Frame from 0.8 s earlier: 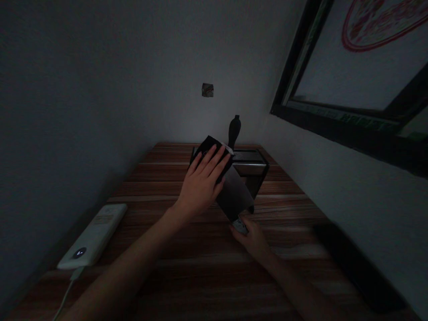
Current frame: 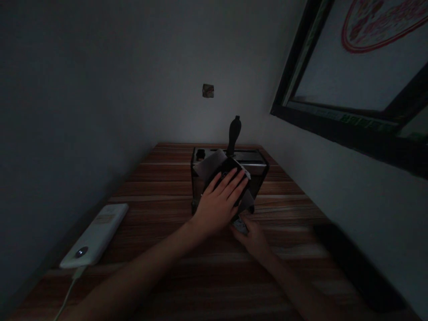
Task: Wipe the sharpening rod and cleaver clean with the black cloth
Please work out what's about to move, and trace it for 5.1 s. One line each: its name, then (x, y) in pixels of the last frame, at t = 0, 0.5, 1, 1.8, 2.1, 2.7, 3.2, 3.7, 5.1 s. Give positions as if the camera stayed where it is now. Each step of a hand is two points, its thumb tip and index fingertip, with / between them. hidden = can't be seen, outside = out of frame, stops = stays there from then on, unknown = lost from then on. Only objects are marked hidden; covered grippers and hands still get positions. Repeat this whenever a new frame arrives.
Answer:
steel cleaver: (214, 166) (226, 183) (225, 181) (235, 195) (235, 196) (220, 172) (226, 182) (224, 179) (241, 201)
black cloth: (229, 174) (246, 207) (244, 201) (215, 153) (215, 153) (238, 185) (246, 206) (243, 196) (225, 169)
left hand: (240, 202)/(249, 180) (253, 236)/(264, 214) (251, 231)/(264, 209) (228, 175)/(235, 154) (228, 176)/(235, 155) (245, 215)/(256, 194) (252, 235)/(264, 213) (249, 226)/(262, 205) (237, 197)/(245, 176)
right hand: (232, 227)/(232, 225) (239, 221)/(237, 206) (239, 224)/(236, 208) (232, 226)/(234, 229) (232, 227)/(234, 229) (235, 229)/(232, 224) (239, 218)/(244, 201) (235, 229)/(231, 220) (232, 227)/(232, 226)

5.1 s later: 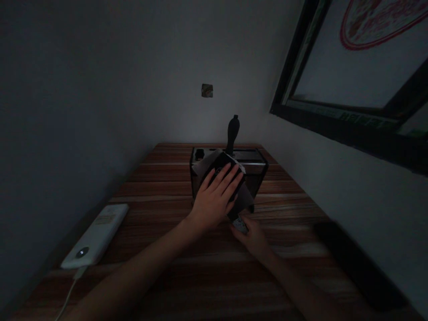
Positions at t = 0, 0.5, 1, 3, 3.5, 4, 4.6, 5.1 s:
steel cleaver: (241, 201) (225, 182) (224, 180) (225, 182) (214, 165) (234, 194) (227, 183) (224, 182)
black cloth: (224, 169) (245, 206) (244, 201) (245, 205) (230, 175) (212, 152) (244, 209) (243, 204)
left hand: (237, 196)/(244, 175) (251, 235)/(263, 213) (250, 229)/(262, 208) (250, 234)/(263, 213) (238, 201)/(249, 181) (224, 176)/(230, 152) (251, 236)/(262, 216) (248, 232)/(262, 211)
right hand: (232, 226)/(232, 225) (238, 220)/(236, 204) (236, 224)/(233, 211) (239, 220)/(236, 205) (232, 226)/(231, 225) (231, 225)/(233, 227) (233, 217)/(233, 209) (235, 225)/(236, 207)

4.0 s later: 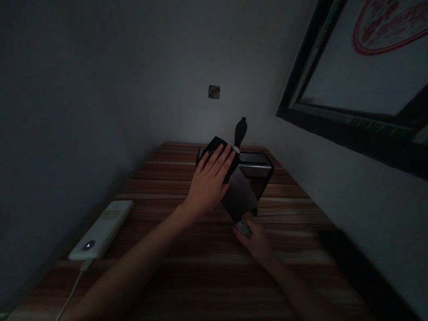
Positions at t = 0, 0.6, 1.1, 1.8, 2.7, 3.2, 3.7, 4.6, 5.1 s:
steel cleaver: (238, 196) (231, 185) (228, 183) (238, 197) (223, 172) (228, 184) (231, 188) (238, 197) (228, 182)
black cloth: (219, 153) (248, 211) (248, 207) (222, 156) (241, 187) (249, 208) (246, 203) (220, 156) (246, 203)
left hand: (230, 177)/(236, 154) (254, 240)/(266, 219) (251, 236)/(266, 215) (231, 180)/(241, 160) (246, 216)/(258, 195) (252, 238)/(267, 216) (250, 232)/(265, 211) (231, 181)/(237, 159) (251, 233)/(264, 211)
right hand: (234, 227)/(236, 229) (236, 219)/(236, 212) (238, 227)/(239, 209) (234, 228)/(236, 230) (236, 230)/(234, 227) (239, 222)/(240, 213) unknown

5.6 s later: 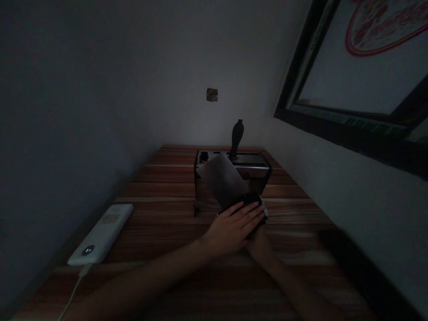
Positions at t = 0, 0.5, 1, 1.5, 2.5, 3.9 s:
steel cleaver: (228, 185) (216, 168) (231, 192) (232, 192) (305, 165) (277, 89)
black cloth: (247, 208) (233, 178) (207, 156) (192, 149) (241, 208) (225, 244)
left hand: (251, 237)/(264, 215) (239, 203)/(249, 183) (214, 172)/(219, 150) (191, 156)/(194, 141) (239, 216)/(251, 204) (215, 266)/(240, 254)
right hand: (240, 230)/(244, 208) (234, 229)/(234, 228) (233, 231)/(236, 233) (234, 230)/(237, 233) (289, 213)/(290, 212) (353, 10)/(360, 38)

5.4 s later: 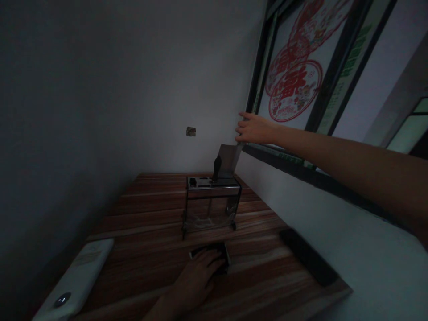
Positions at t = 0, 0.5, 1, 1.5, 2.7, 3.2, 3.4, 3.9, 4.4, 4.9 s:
steel cleaver: (230, 158) (226, 172) (221, 191) (221, 194) stops
left hand: (205, 284)/(228, 262) (205, 282)/(228, 264) (206, 281)/(227, 263) (206, 280)/(228, 263) (207, 279)/(228, 263) (206, 280)/(227, 262) (206, 280)/(227, 263) (219, 283)/(230, 264) (194, 249)/(197, 243) (197, 252)/(197, 252)
right hand: (242, 138)/(241, 138) (232, 158)/(230, 159) (230, 170)/(228, 171) (229, 172)/(228, 174) (229, 173)/(228, 174) (229, 169)/(228, 174) (232, 168)/(226, 170) (243, 198)/(239, 196) (224, 242)/(224, 236) (224, 250)/(224, 243)

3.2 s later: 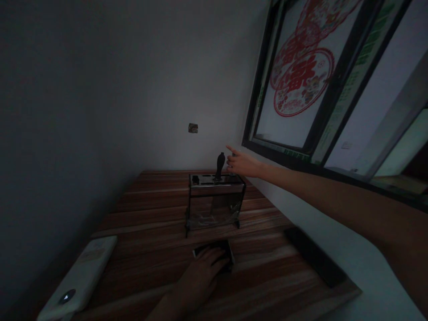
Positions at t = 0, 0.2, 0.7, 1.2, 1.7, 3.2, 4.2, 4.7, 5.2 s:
black cloth: (217, 254) (217, 254) (217, 254) (217, 254) (220, 256) (267, 248) stops
left hand: (210, 279)/(231, 261) (210, 279)/(231, 262) (224, 282)/(234, 263) (197, 247)/(200, 241) (201, 250)/(200, 250) (257, 261)/(262, 250) (217, 191)/(222, 183) (194, 199)/(190, 179) (193, 199)/(189, 181)
right hand: (233, 166)/(231, 171) (236, 165)/(230, 167) (248, 196)/(244, 193) (228, 240)/(227, 235) (228, 248)/(227, 241) (267, 235)/(266, 231) (274, 221)/(271, 220) (240, 200)/(237, 186) (239, 198)/(236, 188)

